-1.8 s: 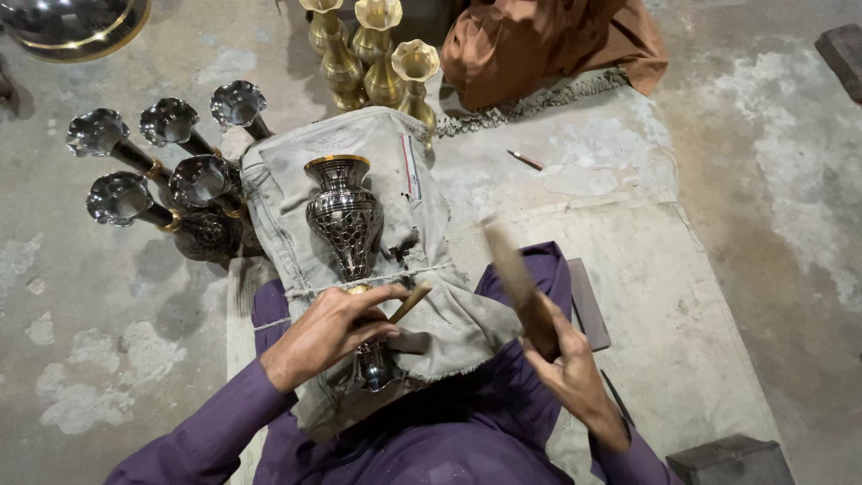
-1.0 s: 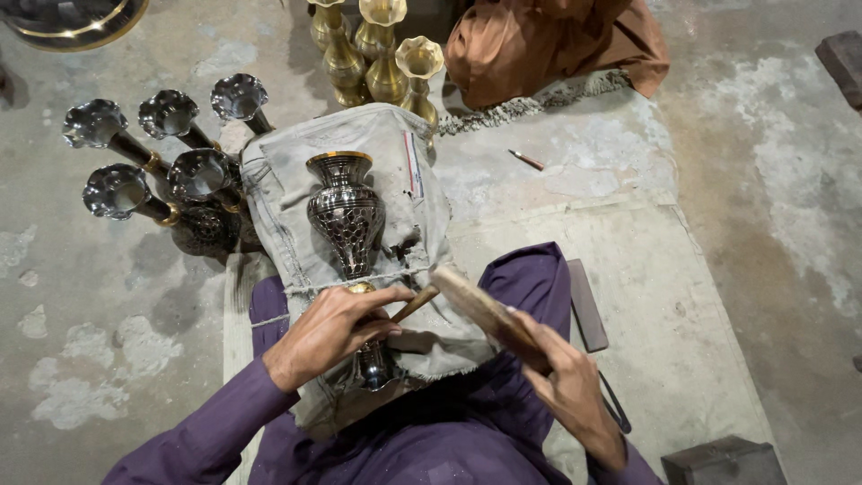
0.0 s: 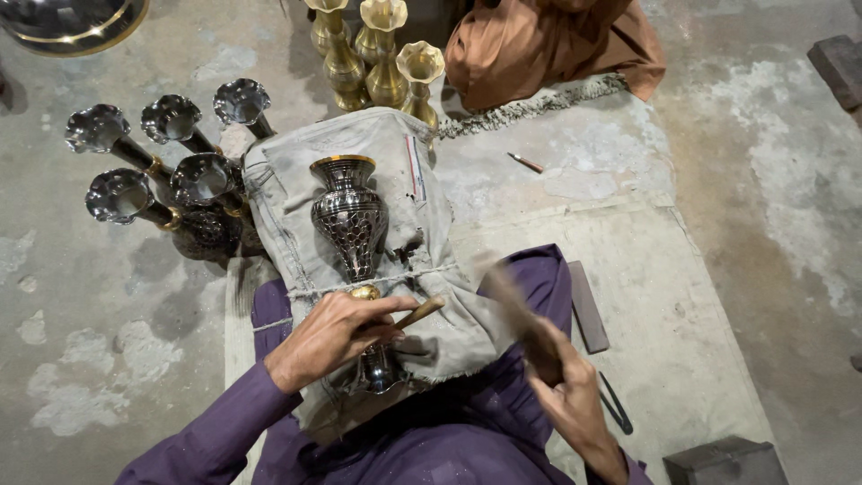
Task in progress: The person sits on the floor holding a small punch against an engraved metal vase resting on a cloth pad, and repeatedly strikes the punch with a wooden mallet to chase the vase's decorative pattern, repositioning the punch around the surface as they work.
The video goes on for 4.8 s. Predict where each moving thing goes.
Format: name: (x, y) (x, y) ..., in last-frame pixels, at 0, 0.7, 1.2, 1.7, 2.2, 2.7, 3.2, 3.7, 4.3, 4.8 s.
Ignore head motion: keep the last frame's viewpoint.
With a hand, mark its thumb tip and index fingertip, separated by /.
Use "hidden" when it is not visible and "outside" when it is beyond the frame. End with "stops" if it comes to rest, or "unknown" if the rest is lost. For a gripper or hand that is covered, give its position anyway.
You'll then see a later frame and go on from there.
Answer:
long wooden mallet: (525, 327) (538, 337) (504, 339) (517, 334) (498, 363) (502, 320) (493, 321) (495, 326) (524, 314) (512, 340)
small punch with wooden handle: (418, 314) (416, 318) (418, 313) (415, 315) (426, 334) (413, 302) (414, 302) (415, 304) (418, 307) (421, 311)
left hand: (399, 333)/(418, 300) (394, 340)/(417, 302) (405, 344)/(421, 303) (410, 341)/(422, 305) (405, 344)/(429, 330) (407, 330)/(411, 297) (405, 329)/(410, 297) (404, 328)/(412, 296) (408, 329)/(415, 295) (406, 330)/(419, 295)
right hand: (533, 366)/(542, 314) (534, 370)/(547, 321) (512, 383)/(519, 337) (511, 372)/(522, 324) (517, 400)/(519, 360) (520, 361)/(523, 315) (527, 364)/(518, 314) (520, 371)/(521, 320) (512, 371)/(521, 330) (513, 382)/(521, 329)

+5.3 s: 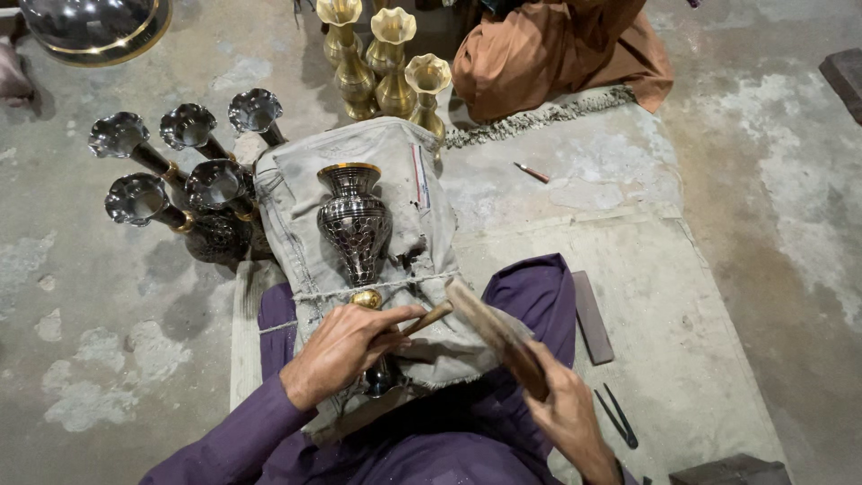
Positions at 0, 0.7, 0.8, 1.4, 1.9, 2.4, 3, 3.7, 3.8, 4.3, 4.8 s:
long wooden mallet: (502, 344) (530, 296) (516, 296) (499, 272) (493, 275) (497, 272) (491, 288) (511, 285) (502, 286) (499, 289) (492, 299)
small punch with wooden handle: (426, 321) (391, 286) (391, 286) (389, 283) (391, 284) (393, 286) (394, 289) (395, 287) (395, 287) (393, 288) (388, 281)
left hand: (403, 340)/(423, 306) (386, 313)/(393, 273) (386, 313)/(391, 272) (384, 311)/(386, 267) (385, 312)/(393, 270) (385, 316)/(391, 272) (382, 315)/(389, 271) (382, 314)/(391, 270) stops
right hand: (526, 388)/(529, 341) (515, 364)/(530, 309) (509, 353)/(526, 296) (531, 313)/(515, 260) (524, 315)/(510, 260) (525, 314)/(516, 257) (527, 319)/(506, 271) (526, 328)/(514, 269) (526, 319)/(518, 264) (528, 323)/(518, 267) (531, 328)/(505, 275)

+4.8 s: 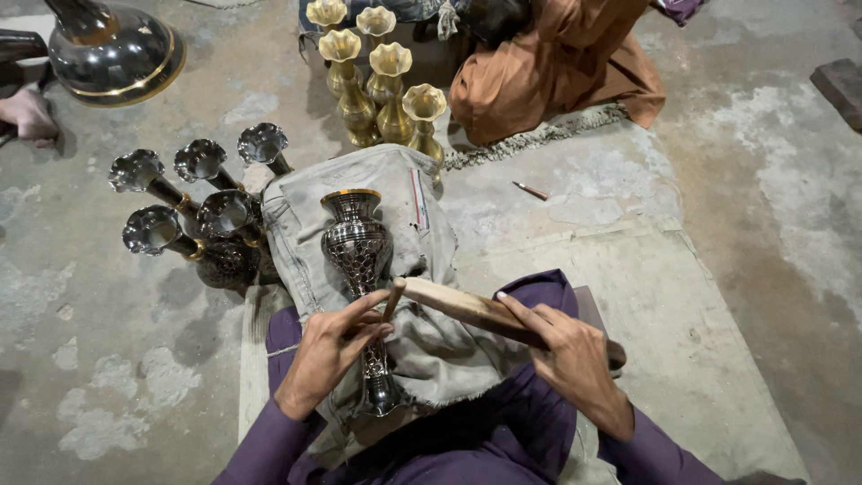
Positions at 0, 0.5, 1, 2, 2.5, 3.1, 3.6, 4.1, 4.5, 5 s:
long wooden mallet: (496, 317) (496, 288) (484, 297) (483, 269) (486, 281) (485, 285) (491, 283) (500, 281) (493, 286) (485, 282)
left hand: (383, 329)/(390, 286) (385, 325)/(391, 285) (382, 336)/(380, 295) (381, 339)/(378, 300) (382, 337)/(380, 297) (382, 338)/(385, 298) (386, 339)/(388, 298) (384, 336)/(390, 297) (381, 330)/(375, 288) (382, 331)/(378, 293)
right hand: (535, 344)/(507, 292) (535, 318)/(514, 268) (518, 333)/(497, 280) (521, 314)/(501, 254) (522, 320)/(503, 267) (531, 307)/(508, 264) (530, 316)/(514, 265) (531, 320)/(517, 268) (538, 311)/(504, 264) (536, 305)/(493, 257)

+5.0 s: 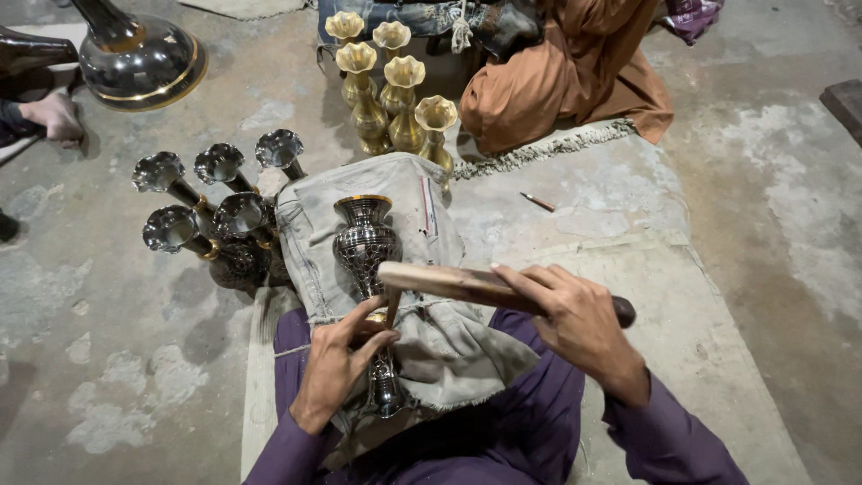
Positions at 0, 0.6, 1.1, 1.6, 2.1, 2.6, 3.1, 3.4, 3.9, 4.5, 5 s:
long wooden mallet: (492, 290) (375, 381) (366, 420) (480, 274) (458, 282) (450, 278) (459, 283) (457, 272) (453, 270) (460, 253) (466, 251)
small punch with wooden handle: (392, 307) (321, 325) (331, 320) (379, 320) (384, 318) stops
left hand: (388, 336)/(385, 298) (347, 328)/(337, 320) (356, 333)/(328, 311) (388, 348)/(376, 309) (388, 344)/(378, 304) (383, 341)/(371, 305) (384, 340)/(376, 303) stops
right hand: (541, 315)/(500, 265) (420, 415)/(410, 374) (415, 421)/(394, 389) (456, 342)/(457, 316) (503, 305)/(468, 254) (507, 300)/(459, 250) (510, 301)/(469, 252) (509, 299)/(470, 245) (508, 298)/(470, 246) (504, 302)/(468, 248) (506, 306)/(472, 244)

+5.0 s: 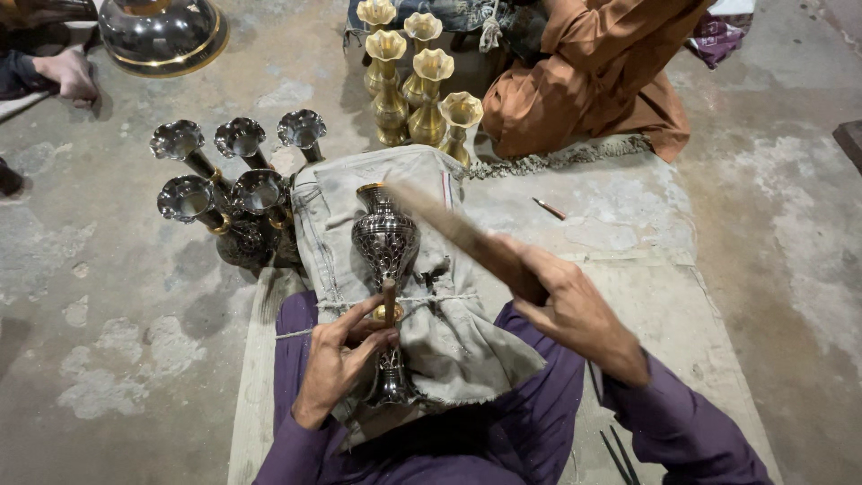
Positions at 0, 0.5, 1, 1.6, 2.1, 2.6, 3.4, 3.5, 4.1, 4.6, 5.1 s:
long wooden mallet: (480, 249) (466, 260) (453, 245) (437, 256) (459, 271) (419, 234) (430, 238) (432, 269) (437, 252) (438, 255) (446, 261)
right hand: (514, 308)/(488, 243) (520, 297)/(483, 238) (503, 270)/(457, 228) (497, 273)/(450, 230) (444, 332)/(441, 293) (449, 286)/(451, 246) (492, 282)/(464, 243) (496, 278)/(463, 247) (506, 276)/(476, 240) (506, 278)/(476, 248) (511, 279)/(480, 248)

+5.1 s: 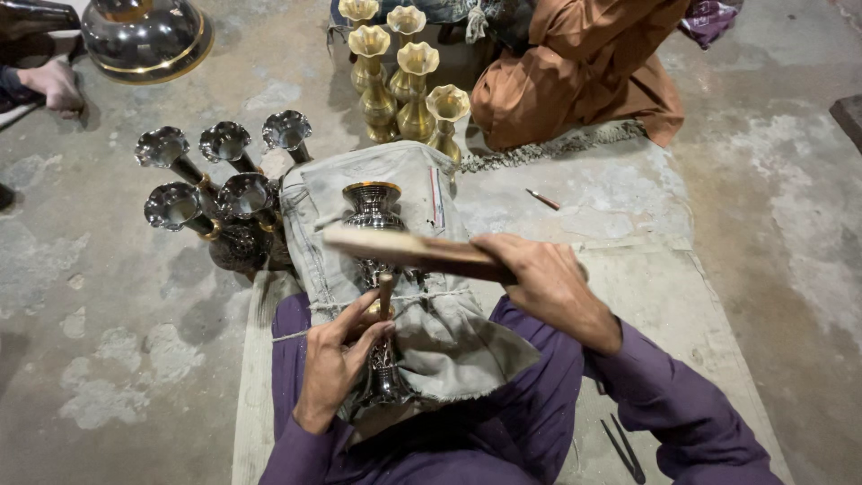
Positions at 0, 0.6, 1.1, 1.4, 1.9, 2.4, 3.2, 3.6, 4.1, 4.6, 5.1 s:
long wooden mallet: (439, 257) (442, 258) (425, 249) (415, 239) (440, 265) (411, 245) (436, 259) (437, 242) (441, 242) (444, 242) (438, 217)
right hand: (505, 272)/(473, 243) (500, 286)/(472, 239) (483, 253)/(438, 222) (483, 260)/(440, 218) (489, 274)/(447, 241) (481, 271)/(445, 231) (494, 270)/(454, 237) (498, 273)/(468, 225) (497, 275)/(467, 226) (499, 273)/(469, 224) (506, 263)/(469, 217)

